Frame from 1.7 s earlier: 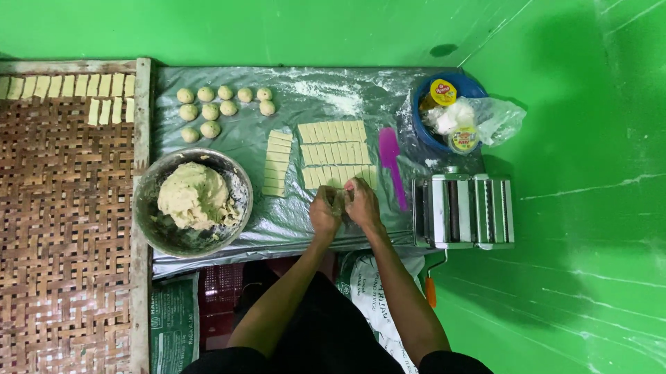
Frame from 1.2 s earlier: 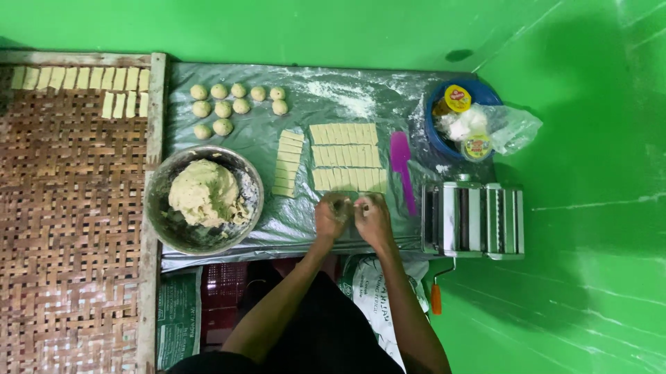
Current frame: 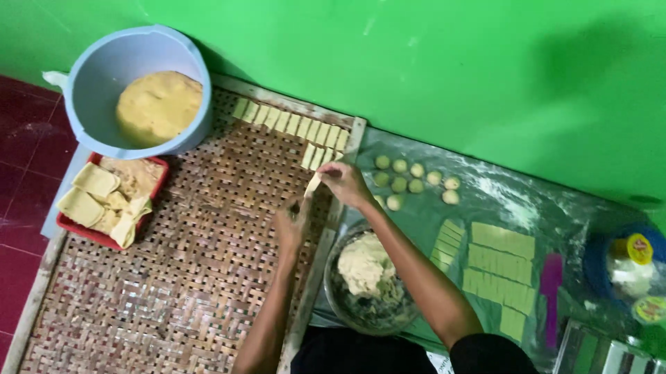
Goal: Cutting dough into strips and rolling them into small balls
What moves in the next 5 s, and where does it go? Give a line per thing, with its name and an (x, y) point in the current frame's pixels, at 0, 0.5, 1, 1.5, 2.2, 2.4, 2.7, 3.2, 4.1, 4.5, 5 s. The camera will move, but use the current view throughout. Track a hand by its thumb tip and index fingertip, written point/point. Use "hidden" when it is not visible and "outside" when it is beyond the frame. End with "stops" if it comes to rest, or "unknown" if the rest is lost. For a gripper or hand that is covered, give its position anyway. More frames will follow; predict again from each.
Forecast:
pale dough strip: (312, 185) (297, 152) (296, 151) (294, 148) (294, 152) stops
pale dough strip: hidden hidden hidden hidden hidden (284, 164) (279, 160) (281, 151) stops
left hand: (306, 202)/(309, 201) (301, 165)/(289, 171) (287, 171)/(281, 177) (283, 171)/(279, 170) (291, 168)/(280, 176) (277, 156)/(269, 153) (275, 160)/(270, 157) (278, 159)/(272, 157) (286, 159)/(274, 157) (278, 167)/(271, 160) (364, 227)/(362, 219)
right hand: (320, 179)/(318, 173) (303, 144)/(300, 140) (299, 140)/(298, 137) (297, 140)/(296, 138) (298, 140)/(300, 136) (299, 137)/(299, 134) (289, 167)/(292, 161) (291, 146)/(290, 139) (289, 138)/(288, 136) (341, 155)/(343, 149) (452, 254)/(446, 253)

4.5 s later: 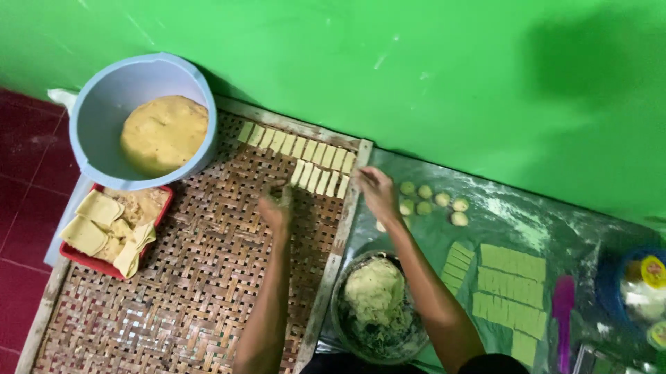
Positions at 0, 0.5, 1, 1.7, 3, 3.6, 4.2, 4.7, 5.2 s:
pale dough strip: hidden hidden hidden hidden hidden (552, 341) (544, 338) (515, 371) (385, 291)
pale dough strip: hidden hidden (509, 329) (506, 327) (506, 349) (498, 339) (507, 345) (477, 346) (357, 283)
left hand: (292, 188)/(284, 182) (382, 253)/(380, 245) (488, 344)/(485, 329) (490, 345)/(497, 326) (505, 332)/(500, 324) (510, 341)/(502, 335) (515, 348)/(512, 344) (495, 361)/(491, 349) (377, 291)/(371, 284)
right hand: (356, 178)/(358, 171) (474, 278)/(467, 276) (513, 328)/(511, 322) (503, 341)/(508, 335) (508, 368)/(512, 366) (522, 327)/(527, 327) (525, 326)/(525, 322) (496, 348)/(496, 339) (387, 279)/(393, 259)

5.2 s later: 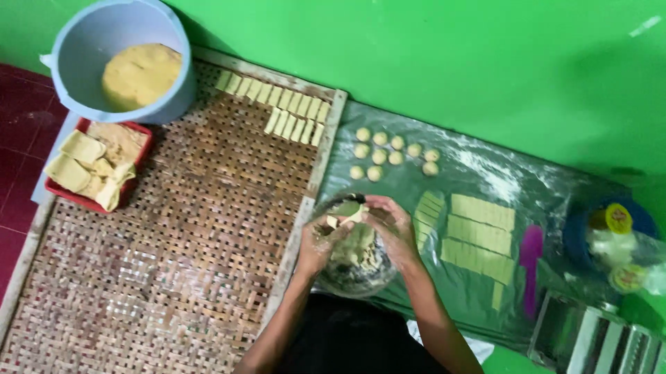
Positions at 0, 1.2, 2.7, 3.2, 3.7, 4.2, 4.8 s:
pale dough strip: (355, 216) (262, 113) (257, 114) stops
pale dough strip: (333, 221) (243, 120) (257, 124) (252, 108) (251, 107) stops
left hand: (352, 228)/(347, 223) (265, 115)/(254, 120) (246, 112)/(254, 111) (245, 114)/(243, 113) (244, 114)/(241, 114) (251, 129)/(247, 130) (241, 130)/(237, 128)
right hand: (360, 214)/(368, 199) (267, 102)/(266, 98) (264, 137)/(266, 131) (262, 106)/(260, 102) (263, 103)/(260, 101) (269, 94)/(267, 90) (392, 173)/(394, 170)

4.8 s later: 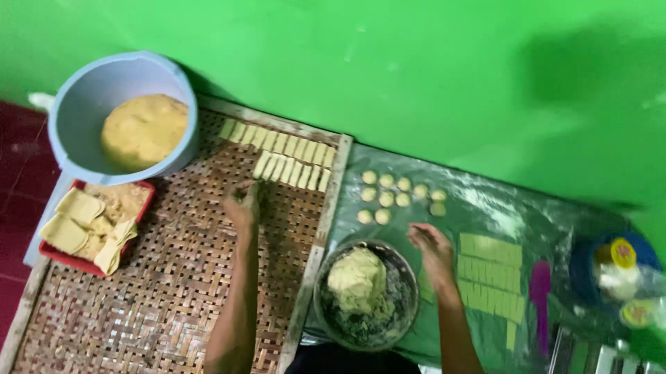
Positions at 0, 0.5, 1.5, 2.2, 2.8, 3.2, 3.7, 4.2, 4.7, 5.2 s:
pale dough strip: (511, 336) (515, 337) (521, 338) (538, 353) (498, 338) (421, 316) (294, 218) (253, 165) (256, 172) (255, 177)
pale dough strip: hidden hidden (479, 309) (489, 312) (480, 338) hidden hidden hidden hidden hidden
left hand: (255, 186)/(252, 184) (399, 262)/(395, 261) (465, 302)/(462, 288) (473, 299)/(467, 296) (461, 317)/(456, 302) (408, 323)/(408, 323) (281, 227)/(282, 231) (249, 184)/(238, 194) (248, 194)/(243, 203) (247, 182)/(239, 181)
right hand: (412, 231)/(412, 226) (496, 315)/(493, 309) (501, 325)/(508, 322) (516, 341)/(515, 337) (485, 323)/(482, 313) (416, 301)/(412, 291) (299, 211)/(299, 202) (261, 159)/(258, 156) (259, 162)/(258, 156) (257, 152)/(253, 145)

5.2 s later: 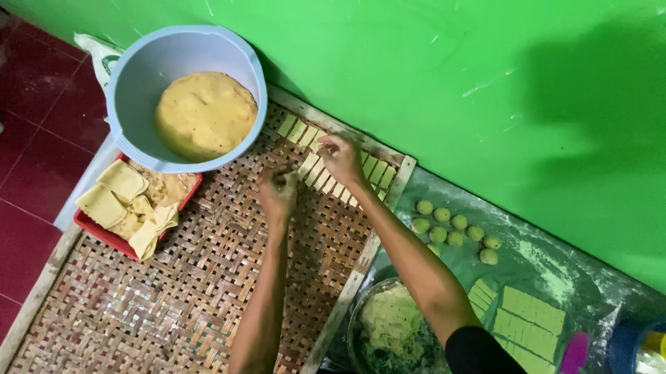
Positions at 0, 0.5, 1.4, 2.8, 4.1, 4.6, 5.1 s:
left hand: (297, 171)/(288, 168) (292, 157)/(280, 149) (296, 169)/(292, 166) (335, 212)/(337, 207) outside/(541, 367) (527, 360)/(542, 345) (545, 358)/(545, 346)
right hand: (320, 147)/(317, 139) (303, 171)/(304, 159) (310, 151)/(306, 148) (456, 249)/(444, 252) (548, 362)/(549, 359) (551, 359)/(552, 360) outside

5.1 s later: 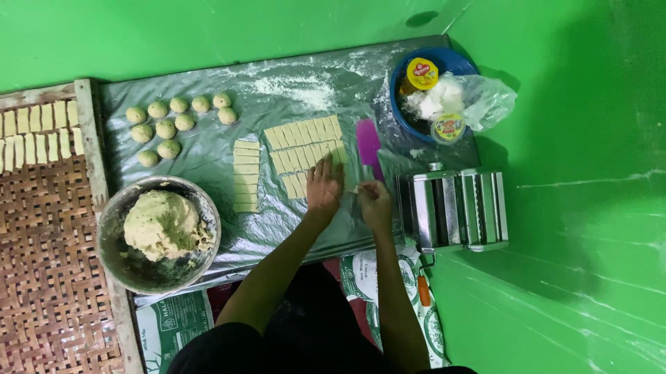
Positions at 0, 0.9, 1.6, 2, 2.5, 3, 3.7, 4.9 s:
pale dough strip: (356, 190) (351, 222) (104, 265) outside outside outside outside outside
pale dough strip: hidden (343, 183) hidden hidden hidden hidden outside outside
left hand: (344, 176)/(341, 166) (348, 183)/(345, 180) (156, 259)/(166, 260) (15, 251)/(30, 249) outside outside/(6, 192) outside outside
right hand: (359, 187)/(360, 186) (356, 220)/(359, 218) (145, 243)/(152, 231) (28, 216)/(30, 207) outside outside outside outside

